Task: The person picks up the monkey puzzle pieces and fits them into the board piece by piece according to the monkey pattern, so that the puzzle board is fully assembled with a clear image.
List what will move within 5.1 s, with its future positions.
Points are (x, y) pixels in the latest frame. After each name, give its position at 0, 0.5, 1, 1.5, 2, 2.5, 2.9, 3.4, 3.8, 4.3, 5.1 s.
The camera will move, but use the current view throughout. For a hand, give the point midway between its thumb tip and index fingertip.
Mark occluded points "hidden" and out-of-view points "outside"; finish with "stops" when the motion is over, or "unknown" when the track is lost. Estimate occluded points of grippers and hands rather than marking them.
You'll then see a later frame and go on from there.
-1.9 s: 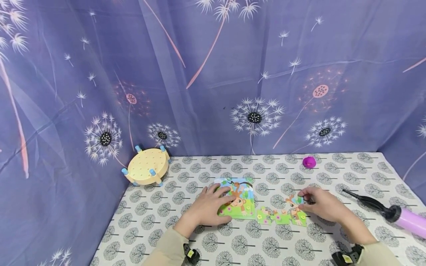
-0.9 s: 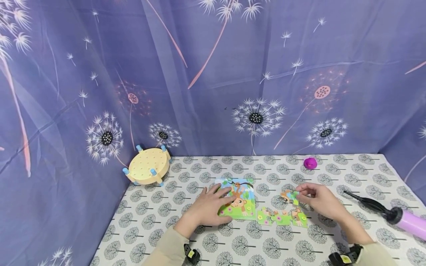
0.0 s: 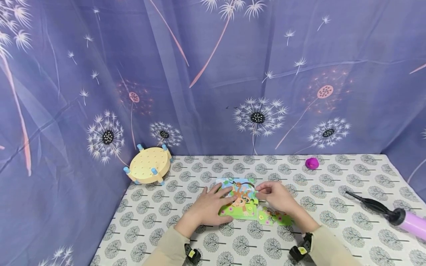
green corner puzzle piece with flowers: (266, 216) (266, 216) (266, 216) (266, 216) (266, 216) (266, 216) (267, 216) (266, 216) (265, 216) (248, 206) (224, 204)
right hand: (257, 194) (252, 194) (252, 193) (251, 194) (261, 197) (269, 218) (271, 220) (270, 220) (271, 216) (254, 204) (230, 203)

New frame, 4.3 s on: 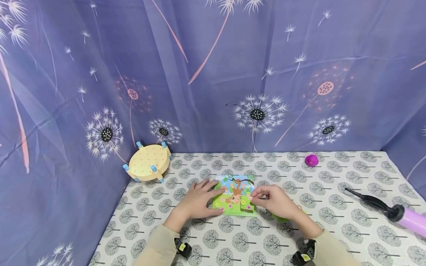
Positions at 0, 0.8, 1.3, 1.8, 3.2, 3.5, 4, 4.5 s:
green corner puzzle piece with flowers: (248, 203) (223, 201) (221, 201) (221, 202) (222, 206) stops
right hand: (253, 201) (230, 200) (227, 200) (226, 201) (286, 197) (296, 208) (288, 208) (259, 200)

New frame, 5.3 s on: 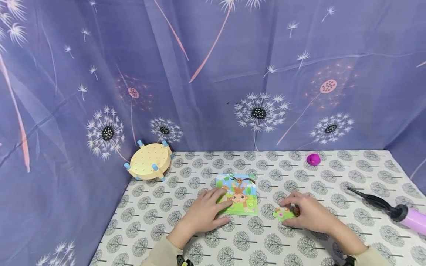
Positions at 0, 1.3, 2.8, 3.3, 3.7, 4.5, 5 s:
green edge puzzle piece with pink flower: (284, 214) (284, 214) (255, 206) (241, 204) (238, 204) stops
left hand: (234, 210) (228, 202) (228, 201) (228, 201) (228, 201) (229, 199) (231, 199)
right hand: (283, 216) (285, 216) (260, 203) (246, 201) (244, 201) (240, 201) (243, 204)

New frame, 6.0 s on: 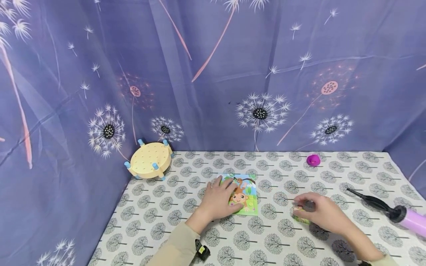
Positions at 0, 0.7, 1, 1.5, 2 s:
green corner puzzle piece with monkey arm: (301, 214) (301, 214) (300, 214) (294, 214) (260, 203)
right hand: (294, 207) (304, 218) (302, 216) (297, 214) (266, 201)

